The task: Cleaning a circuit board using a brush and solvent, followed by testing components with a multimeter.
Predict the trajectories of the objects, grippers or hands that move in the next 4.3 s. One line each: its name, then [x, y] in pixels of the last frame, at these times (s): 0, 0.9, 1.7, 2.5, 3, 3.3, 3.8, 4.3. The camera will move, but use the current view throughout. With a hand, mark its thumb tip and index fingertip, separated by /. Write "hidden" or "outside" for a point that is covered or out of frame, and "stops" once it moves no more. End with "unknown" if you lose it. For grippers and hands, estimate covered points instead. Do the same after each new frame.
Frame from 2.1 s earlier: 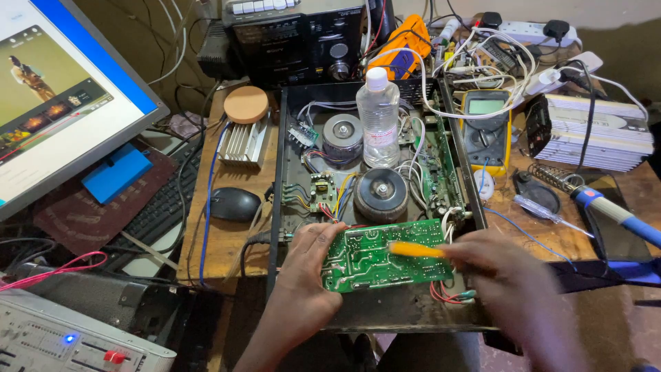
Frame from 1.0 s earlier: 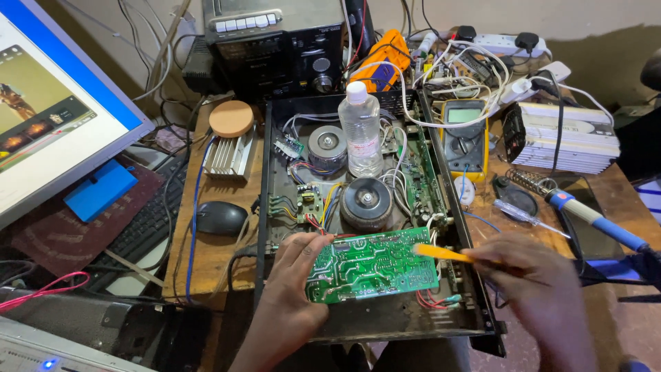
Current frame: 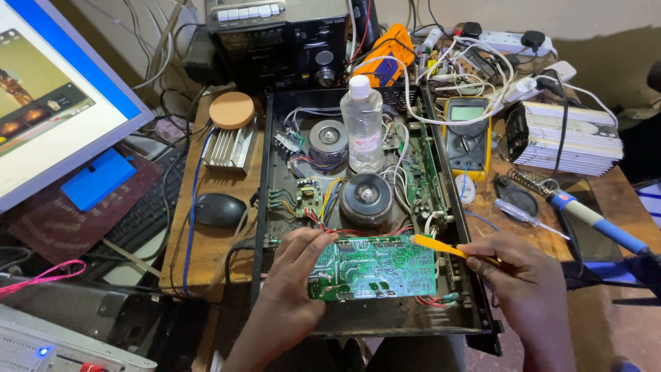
large green circuit board: [372, 268] [374, 281] [375, 281] [372, 266] [371, 266] [371, 265] [371, 265] [368, 261]
orange toothbrush: [456, 251] [402, 261] [409, 258] [390, 268] [389, 263] [348, 287] [401, 286] [431, 281]
right hand: [470, 261]/[462, 250] [415, 269]/[407, 267] [424, 268]/[411, 266] [409, 282]/[399, 278] [399, 269]/[398, 263] [355, 291]/[357, 291] [411, 292]/[409, 290] [442, 288]/[442, 286]

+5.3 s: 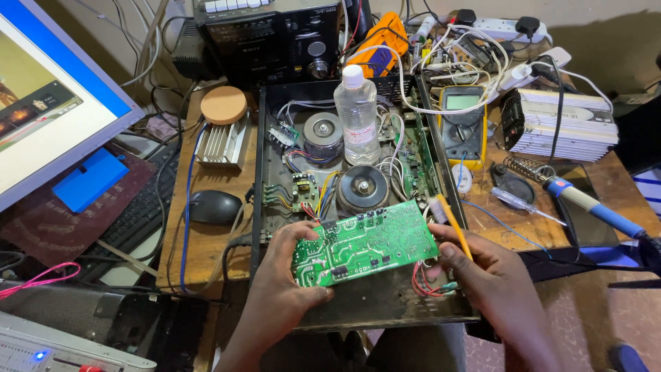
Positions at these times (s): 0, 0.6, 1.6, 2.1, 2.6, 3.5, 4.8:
large green circuit board: [364, 246] [371, 236] [374, 252] stops
orange toothbrush: [460, 236] [474, 231] [442, 253] [423, 161] [386, 124] [536, 136] [538, 137]
clear plastic solvent bottle: [357, 118] [357, 118] [357, 118] [357, 118] [365, 112] [520, 82] [523, 91]
left hand: [327, 297]/[316, 244] [330, 265]/[330, 239] [333, 278]/[338, 246] [340, 301]/[341, 250] [351, 292]/[348, 257] [354, 283]/[350, 258] [355, 282]/[349, 257]
right hand: [443, 248]/[430, 227] [463, 250]/[453, 214] [463, 270]/[441, 255] [432, 193]/[412, 182] [356, 145]/[370, 117] [492, 110]/[519, 97] [502, 116]/[524, 111]

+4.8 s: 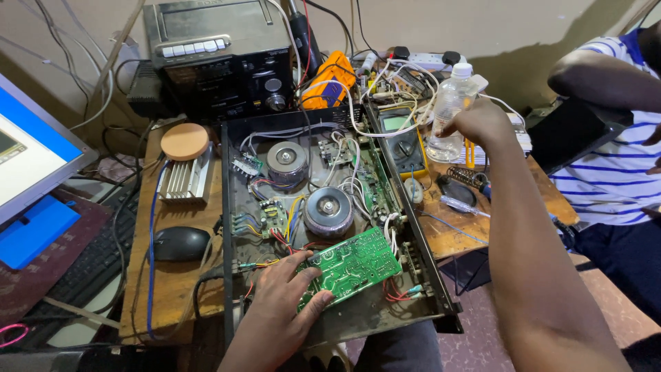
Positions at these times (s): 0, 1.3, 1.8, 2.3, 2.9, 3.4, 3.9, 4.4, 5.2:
orange toothbrush: [470, 151] [498, 161] [577, 96] [513, 214] [484, 232] [469, 222] [487, 180] [502, 205] [476, 275]
clear plastic solvent bottle: [452, 114] [461, 142] stops
clear tester screwdriver: [467, 208] [467, 208] [467, 208] [467, 208] [452, 227] [455, 226] hidden hidden hidden
blue soldering iron in coil stand: [481, 184] [481, 184] [481, 184] [481, 184] [481, 184] [481, 184] [491, 190] [490, 214] [496, 215]
right hand: [439, 135]/[456, 130] [460, 153]/[493, 141] [561, 125]/[548, 115] [513, 241]/[497, 225] [461, 252]/[465, 249] [457, 239]/[450, 226] [448, 204]/[466, 195] [448, 217]/[486, 230] [485, 297]/[469, 294]

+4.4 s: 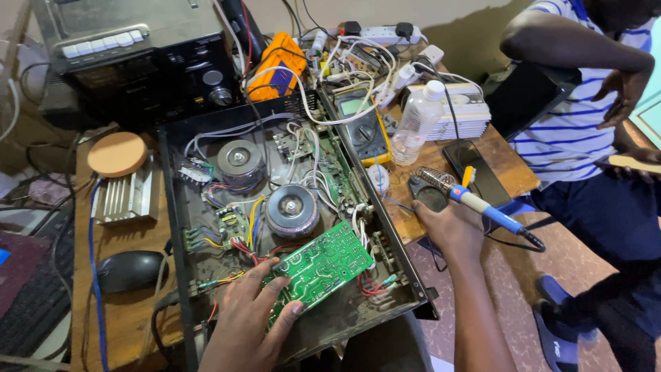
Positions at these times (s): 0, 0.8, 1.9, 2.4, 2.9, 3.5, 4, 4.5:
large green circuit board: [318, 269] [309, 273] [307, 281] stops
orange toothbrush: [467, 181] [447, 258] [372, 226] [367, 225] stops
orange multimeter with leads: [276, 68] [276, 68] [279, 65] [288, 64] [216, 103] [232, 119] [227, 119] outside
left hand: [297, 307]/[289, 283] [293, 308]/[280, 280] [262, 73]/[247, 83] [268, 72]/[275, 55] [228, 142]/[245, 123] [222, 132]/[212, 131] [224, 113]/[215, 114] outside
right hand: [415, 201]/[454, 207] [458, 279]/[443, 278] [373, 243]/[369, 223] [370, 245]/[364, 225] [369, 250]/[360, 232] stops

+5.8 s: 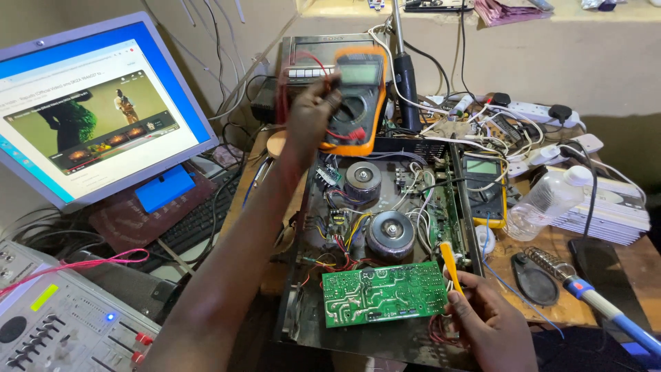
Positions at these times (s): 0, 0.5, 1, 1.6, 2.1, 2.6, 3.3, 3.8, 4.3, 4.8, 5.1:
orange toothbrush: [453, 275] [452, 273] [455, 275] [464, 279] [466, 280] [464, 278] [598, 161] [527, 179] [438, 280] [424, 307] [423, 309]
clear plastic solvent bottle: [546, 203] [546, 203] [546, 203] [546, 203] [546, 203] [546, 203] [540, 201] [444, 223] [354, 243] [362, 243] [365, 241]
orange multimeter with leads: [354, 100] [367, 140] stops
small connector circuit board: [327, 176] hidden hidden hidden hidden [332, 151] [337, 166] [329, 178] stops
left hand: [340, 95]/[341, 73] [354, 140]/[359, 128] [328, 182]/[328, 171] [328, 164]/[335, 159] [345, 187]/[347, 170] [323, 135]/[325, 132] [329, 171]/[339, 172] [409, 264]/[387, 195] [316, 267]/[341, 223] [323, 251]/[356, 216] [331, 252]/[364, 215]
right hand: [453, 296]/[448, 275] [452, 297]/[446, 275] [455, 296]/[451, 271] [463, 294]/[463, 270] [462, 297]/[466, 264] [459, 295]/[464, 272] [547, 173]/[572, 192] [489, 222]/[500, 205] [434, 293]/[437, 272] [419, 285]/[426, 274] [418, 286]/[424, 275]

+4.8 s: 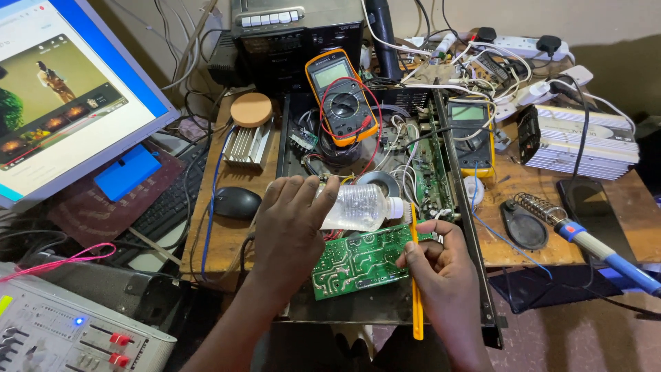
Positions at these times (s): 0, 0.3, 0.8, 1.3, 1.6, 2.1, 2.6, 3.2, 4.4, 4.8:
large green circuit board: [367, 261] [367, 262] [367, 262] [367, 260] [368, 260] [366, 261] [390, 264] [387, 250] [362, 259] [362, 259]
orange toothbrush: [416, 267] [415, 268] [416, 269] [417, 266] [418, 265] [416, 267] [425, 218] hidden [385, 171] [371, 88]
clear plastic solvent bottle: [346, 208] [349, 205] [347, 203] [351, 199] [349, 203] [348, 204] [397, 187] [544, 136] [532, 150] [532, 150]
small connector circuit board: [303, 141] [303, 141] [303, 141] [303, 141] [303, 141] [303, 141] [303, 141] [303, 141] [308, 116] [307, 113]
left hand: [304, 222]/[335, 179] [313, 221]/[343, 177] [307, 217]/[338, 177] [313, 210]/[343, 170] [312, 215]/[340, 178] [313, 222]/[336, 176] [408, 223]/[384, 184] [350, 266]/[350, 241] [305, 112]/[308, 106] [293, 112]/[311, 96]
right hand: [409, 245]/[416, 232] [409, 246]/[414, 234] [410, 245]/[415, 233] [411, 242]/[416, 230] [411, 242]/[415, 229] [409, 242]/[414, 231] [384, 215]/[396, 173] [523, 134]/[551, 158] [383, 181]/[369, 169] [327, 133]/[370, 92]

